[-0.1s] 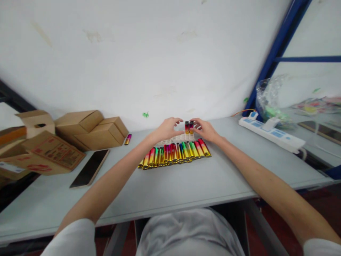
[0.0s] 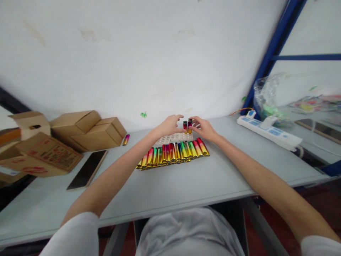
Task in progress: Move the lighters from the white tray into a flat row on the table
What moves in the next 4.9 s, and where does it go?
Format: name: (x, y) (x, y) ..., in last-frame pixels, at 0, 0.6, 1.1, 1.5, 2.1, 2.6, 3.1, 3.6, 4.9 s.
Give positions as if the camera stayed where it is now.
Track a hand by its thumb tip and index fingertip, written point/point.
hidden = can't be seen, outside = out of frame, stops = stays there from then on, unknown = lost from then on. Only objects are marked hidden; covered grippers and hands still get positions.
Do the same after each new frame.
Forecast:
purple and gold lighter: (190, 126) (199, 122) (194, 142) (194, 141) (195, 135) (193, 141) (193, 144) (194, 145) (191, 146)
red and gold lighter: (185, 127) (185, 128) (183, 121) (173, 119) (168, 135) (171, 142) (170, 142) stops
left hand: (186, 131)/(184, 118) (188, 130)/(187, 126) (187, 122)/(185, 118) (176, 118)/(172, 114) (169, 131)/(171, 127) (174, 139)/(173, 132) (172, 137)/(172, 130) stops
right hand: (190, 128)/(189, 120) (198, 123)/(196, 116) (193, 142)/(188, 134) (193, 142)/(187, 136) (193, 135)/(186, 128) (192, 141)/(186, 136) (190, 143)/(186, 139) (191, 146)/(192, 143) (190, 141)/(194, 140)

